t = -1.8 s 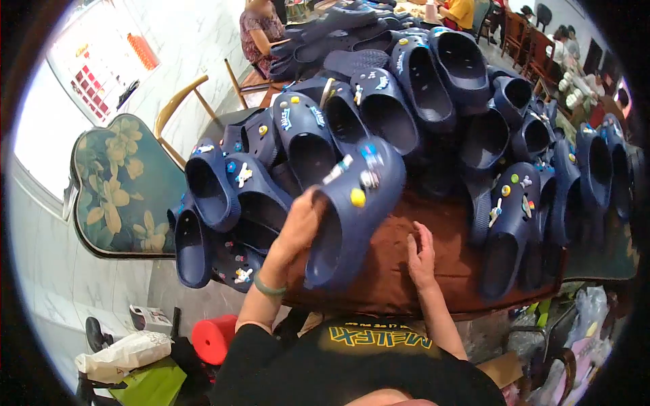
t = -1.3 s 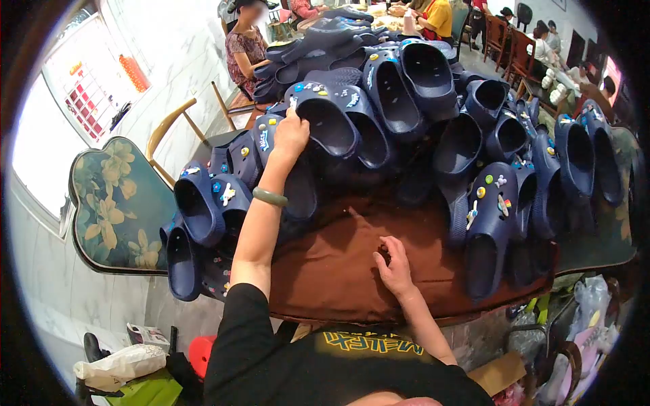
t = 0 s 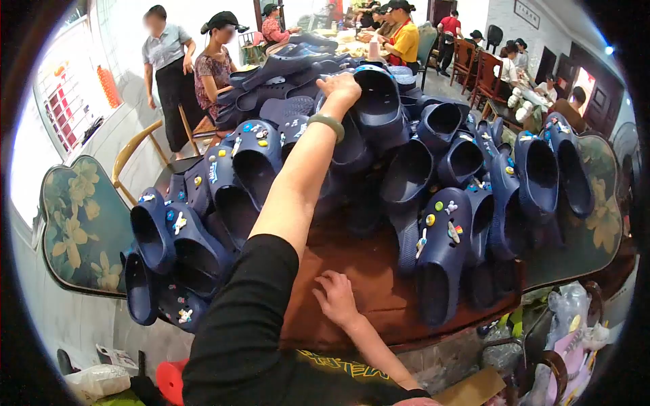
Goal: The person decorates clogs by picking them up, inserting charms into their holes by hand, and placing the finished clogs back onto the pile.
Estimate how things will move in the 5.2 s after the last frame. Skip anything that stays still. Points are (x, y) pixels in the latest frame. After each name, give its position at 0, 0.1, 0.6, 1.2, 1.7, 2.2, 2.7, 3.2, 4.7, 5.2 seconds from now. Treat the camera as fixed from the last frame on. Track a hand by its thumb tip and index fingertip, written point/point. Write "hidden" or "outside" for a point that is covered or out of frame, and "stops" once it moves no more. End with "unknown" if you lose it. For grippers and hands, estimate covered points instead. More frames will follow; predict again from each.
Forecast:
navy clog: (380, 106) (380, 106) (355, 245) (285, 316) (280, 313) (276, 308) (278, 309) (282, 286) stops
white bunny charm: hidden hidden (373, 217) (295, 296) (304, 292) (302, 286) (305, 264) (351, 278) hidden hidden
blue flower charm: hidden hidden (351, 279) (285, 328) (283, 324) (280, 321) (288, 323) (291, 298) (292, 291) (293, 290)
blue flower charm: hidden hidden (408, 216) (310, 289) hidden hidden hidden hidden hidden hidden
round lollipop charm: hidden hidden (408, 262) (323, 316) (326, 316) (325, 313) (326, 314) (319, 277) (332, 272) (334, 268)
left hand: (356, 84)/(347, 82) (355, 80)/(348, 86) (311, 217)/(328, 208) (249, 315)/(250, 308) (284, 310)/(288, 297) (287, 306)/(295, 298) (289, 311)/(298, 300) (286, 280)/(298, 278) (284, 279)/(292, 273) (291, 297)/(289, 285)
right hand: (316, 291)/(318, 279) (315, 292)/(317, 280) (336, 280)/(335, 268) (312, 303)/(312, 277) (313, 273)/(314, 274) (289, 296)/(293, 279) (294, 263)/(299, 265) (330, 269)/(340, 273) (323, 268)/(330, 264) (325, 265)/(332, 260)

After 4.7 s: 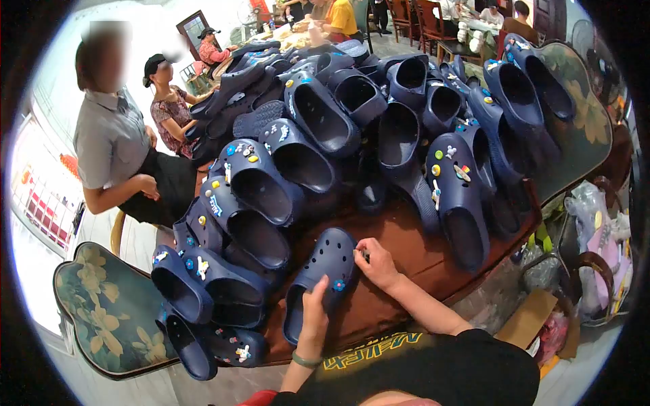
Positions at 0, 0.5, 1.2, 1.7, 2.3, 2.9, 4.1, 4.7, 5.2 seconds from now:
navy clog: (320, 282) (321, 282) (320, 282) (321, 283) (315, 299) (310, 298) (313, 309) (315, 308) (322, 294)
white bunny charm: hidden hidden (379, 245) (379, 245) (379, 245) (376, 242) (331, 278) (330, 280) (330, 271)
blue flower charm: (338, 285) (338, 284) (352, 266) (362, 253) (377, 244) (371, 250) (371, 250) (371, 250) hidden
left hand: (325, 278)/(330, 269) (337, 292)/(330, 281) (331, 295)/(328, 286) (335, 295)/(331, 281) (326, 315)/(323, 298) (320, 292)/(323, 279) (335, 305)/(341, 293) (329, 299)/(335, 285) (323, 291)/(326, 282)
right hand: (355, 253)/(359, 247) (357, 250)/(361, 241) (337, 287)/(333, 279) (364, 252)/(361, 250) (384, 233)/(382, 229) (370, 250)/(375, 241) (342, 281)/(336, 277) (335, 289)/(327, 275) (374, 250)/(373, 237)

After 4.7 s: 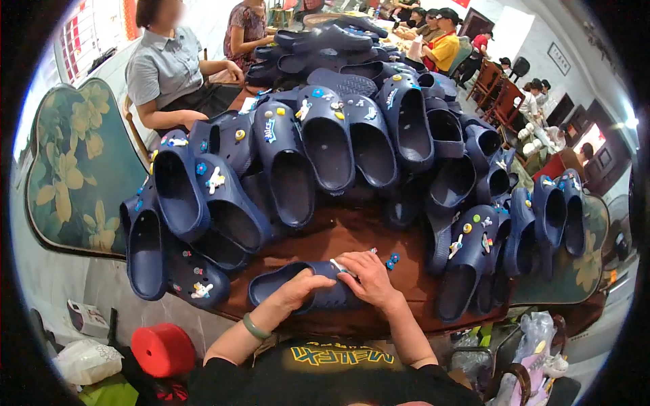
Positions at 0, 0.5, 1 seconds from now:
navy clog: (310, 285) (321, 275) (335, 279)
left hand: (330, 283)/(340, 273) (326, 273)/(330, 265) (345, 289)/(345, 271)
right hand: (340, 277)/(341, 260) (384, 262)/(390, 250) (388, 273)/(396, 267)

